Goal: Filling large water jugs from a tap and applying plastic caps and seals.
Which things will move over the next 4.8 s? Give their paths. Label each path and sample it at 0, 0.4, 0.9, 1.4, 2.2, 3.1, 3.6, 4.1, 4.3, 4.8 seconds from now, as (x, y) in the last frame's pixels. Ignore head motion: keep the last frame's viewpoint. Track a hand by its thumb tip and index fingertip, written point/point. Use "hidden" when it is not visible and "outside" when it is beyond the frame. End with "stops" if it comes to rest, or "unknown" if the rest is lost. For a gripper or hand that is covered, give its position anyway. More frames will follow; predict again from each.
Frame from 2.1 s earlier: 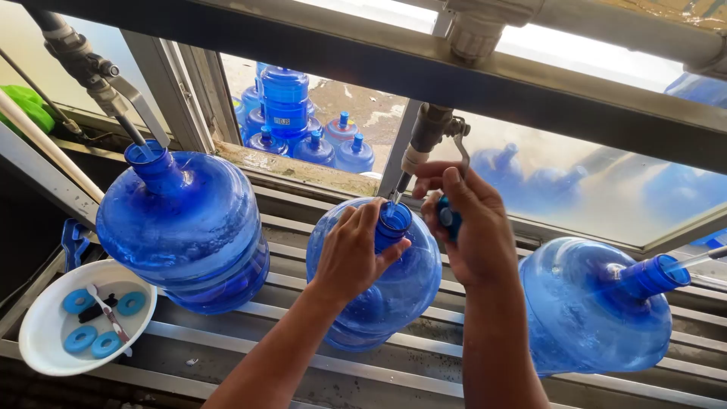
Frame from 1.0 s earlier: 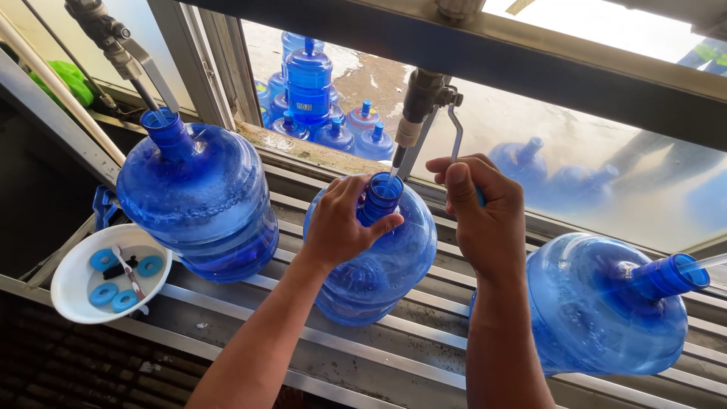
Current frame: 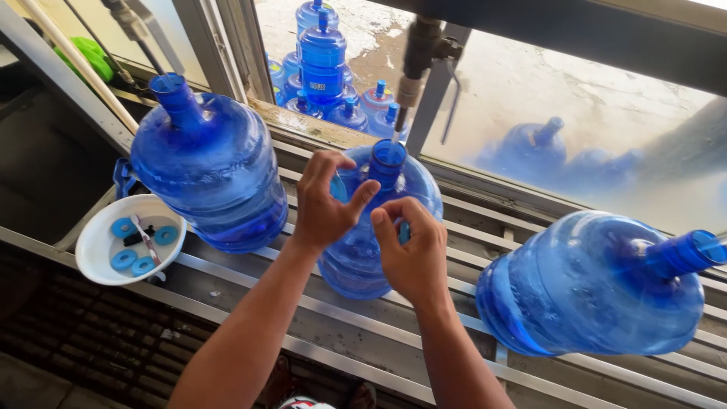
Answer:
blue cap with white label: (404, 232) (294, 178) (212, 116) (219, 97) (219, 104) (216, 104) (221, 106) (222, 128) (231, 130) (226, 126)
blue plastic cap: (338, 189) (207, 169) (142, 99) hidden hidden hidden (171, 109) (174, 102) (171, 97) (144, 110)
metal tap lever: (162, 40) (162, 40) (162, 40) (175, 32) (182, 35) (186, 35) (194, 40) (210, 47) stops
left hand: (378, 183)/(350, 166) (236, 158)/(204, 154) (153, 75)/(166, 75) (171, 81)/(195, 81) (162, 77)/(197, 79) (159, 75)/(189, 74) (152, 76)/(175, 100) (161, 85)/(156, 84) (154, 77)/(157, 83) (179, 102)/(159, 90)
right hand: (376, 212)/(383, 215) (265, 161)/(271, 151) (193, 99)/(211, 61) (201, 75)/(203, 58) (201, 82)/(213, 66) (200, 79)/(209, 67) (205, 80)/(212, 75) (219, 94)/(229, 80) (229, 117)/(236, 96) (232, 108)/(240, 117)

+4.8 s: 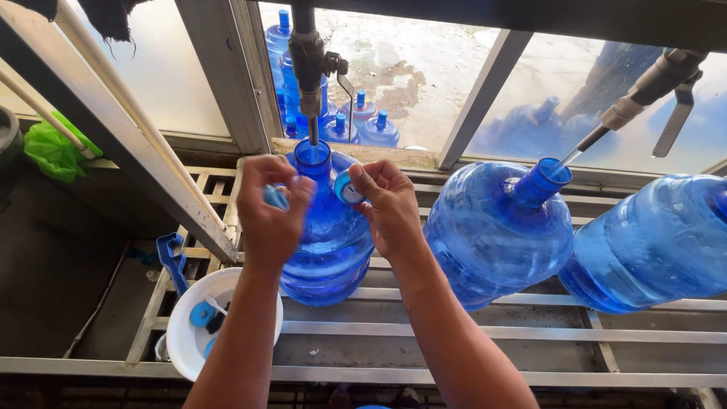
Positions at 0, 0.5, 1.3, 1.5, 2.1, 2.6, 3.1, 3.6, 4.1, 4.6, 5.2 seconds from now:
large blue water jug: (321, 233) (321, 233) (321, 233) (321, 233) (321, 233) (318, 230) (317, 237) (313, 231) (323, 248) (352, 330) (342, 327)
blue cap with white label: (350, 189) (288, 166) (287, 142) (288, 143) (294, 153) (309, 159) (312, 167) (312, 170) (327, 188) (383, 299) (328, 285)
blue plastic cap: (275, 199) (272, 199) hidden hidden (271, 170) (279, 171) (286, 172) hidden hidden hidden hidden
metal tap lever: (349, 105) (349, 105) (354, 101) (353, 102) (337, 143) stops
left hand: (310, 178)/(288, 172) (305, 180)/(280, 147) (287, 155)/(290, 133) (288, 156)/(286, 129) (314, 162)/(296, 134) (322, 168)/(311, 128) (299, 157)/(305, 149) (288, 144)/(297, 154) (275, 207)/(287, 199) (313, 276)/(313, 265) (313, 287)/(308, 281)
right hand: (356, 168)/(359, 175) (342, 161)/(330, 160) (349, 142)/(352, 105) (348, 146)/(357, 106) (383, 122)/(378, 77) (326, 150)/(319, 139) (313, 145)/(298, 142) (326, 134)/(296, 147) (305, 204)/(335, 172) (359, 329)/(386, 271) (655, 178)/(712, 129)

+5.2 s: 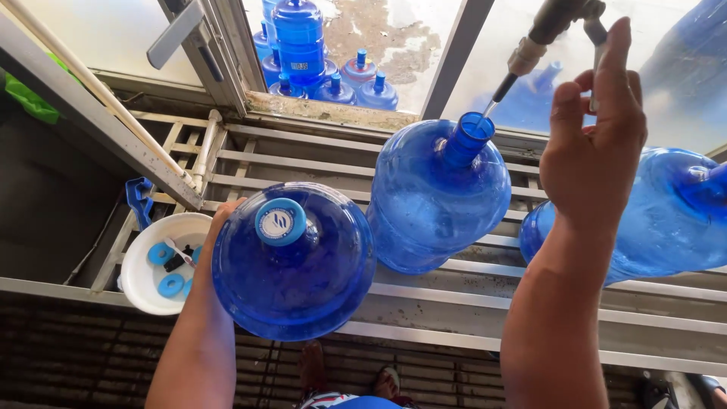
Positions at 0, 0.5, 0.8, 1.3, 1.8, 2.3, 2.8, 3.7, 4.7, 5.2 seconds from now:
large blue water jug: (293, 264) (304, 276) (304, 272) (390, 350) (651, 392) outside outside hidden hidden hidden
blue cap with white label: (279, 222) (294, 244) (294, 237) (436, 378) outside outside outside hidden hidden hidden
metal tap lever: (598, 62) (645, 85) stops
left hand: (263, 221)/(259, 216) (257, 222)/(270, 215) (249, 222)/(268, 220) (305, 333)/(320, 330) (539, 363)/(555, 369) outside/(726, 306) outside (285, 45)/outside unknown
right hand: (568, 107)/(619, 46) (396, 219)/(463, 148) (261, 229)/(287, 199) (400, 378)/(412, 356) outside outside outside (520, 180)/(545, 133) outside unknown

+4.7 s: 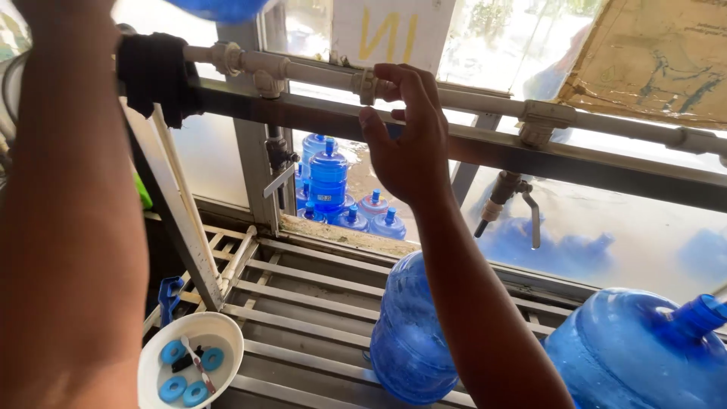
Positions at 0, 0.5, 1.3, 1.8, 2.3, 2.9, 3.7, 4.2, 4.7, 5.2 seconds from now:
large blue water jug: hidden hidden (257, 368) (277, 309) (281, 288) (285, 285) (502, 314) stops
blue plastic cap: hidden hidden hidden hidden hidden hidden (468, 369) (575, 362) (510, 321) (499, 307)
metal tap lever: (279, 181) (279, 181) (279, 181) (279, 181) (290, 191) (306, 190) hidden hidden hidden hidden
right hand: (366, 112)/(378, 70) (217, 211)/(236, 129) (313, 263)/(310, 247) (324, 236)/(328, 228) (281, 187)/(299, 145) (293, 204)/(317, 153) (542, 321)/(540, 308) (725, 356)/(718, 343) outside outside

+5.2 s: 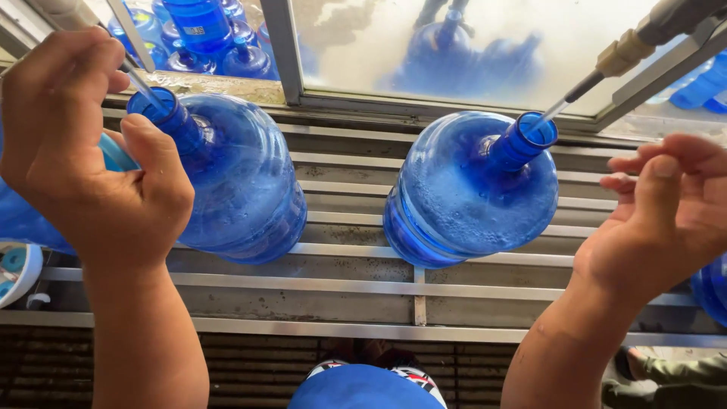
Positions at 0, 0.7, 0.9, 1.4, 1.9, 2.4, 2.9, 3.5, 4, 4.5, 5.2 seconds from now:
blue plastic cap: (116, 153) hidden hidden hidden hidden hidden (418, 143) (453, 138) (450, 137) (452, 132) (462, 127)
left hand: (117, 146)/(120, 81) (459, 200)/(467, 166) (461, 191)/(464, 155) (278, 117)/(219, 73) (285, 96)/(230, 49) (302, 82)/(261, 39) (430, 136)/(420, 103) (476, 130)/(462, 111) (468, 133)/(464, 110) (465, 138)/(451, 89) (480, 141)/(459, 90)
right hand: (647, 173)/(660, 157) (608, 135)/(582, 119) (552, 142)/(531, 131) (527, 146)/(518, 137) (527, 146)/(515, 135) (529, 146)/(513, 136) (528, 148)/(514, 138) (516, 147)/(510, 138) stops

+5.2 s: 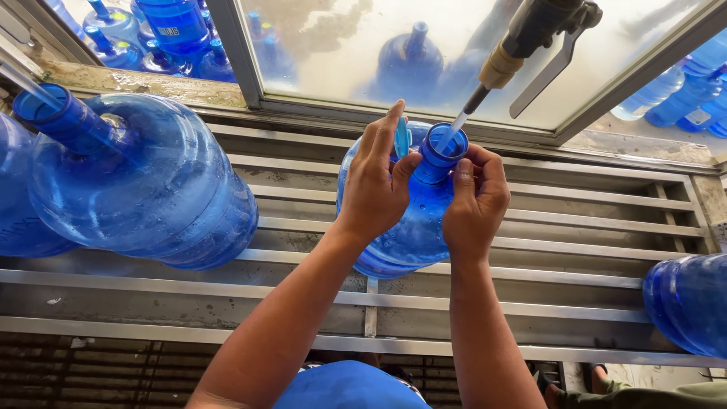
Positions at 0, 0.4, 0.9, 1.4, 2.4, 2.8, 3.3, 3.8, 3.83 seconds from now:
blue plastic cap: (402, 136) (403, 137) (407, 138) (407, 141) (409, 142) (409, 143) (410, 142) (416, 146) (417, 146)
left hand: (420, 151)/(398, 99) (423, 154)/(402, 101) (425, 154)/(407, 102) (427, 157)/(409, 105) (428, 158)/(410, 106) (428, 159)/(410, 107) (428, 159)/(411, 108) (433, 164)/(417, 121) (434, 165)/(418, 122)

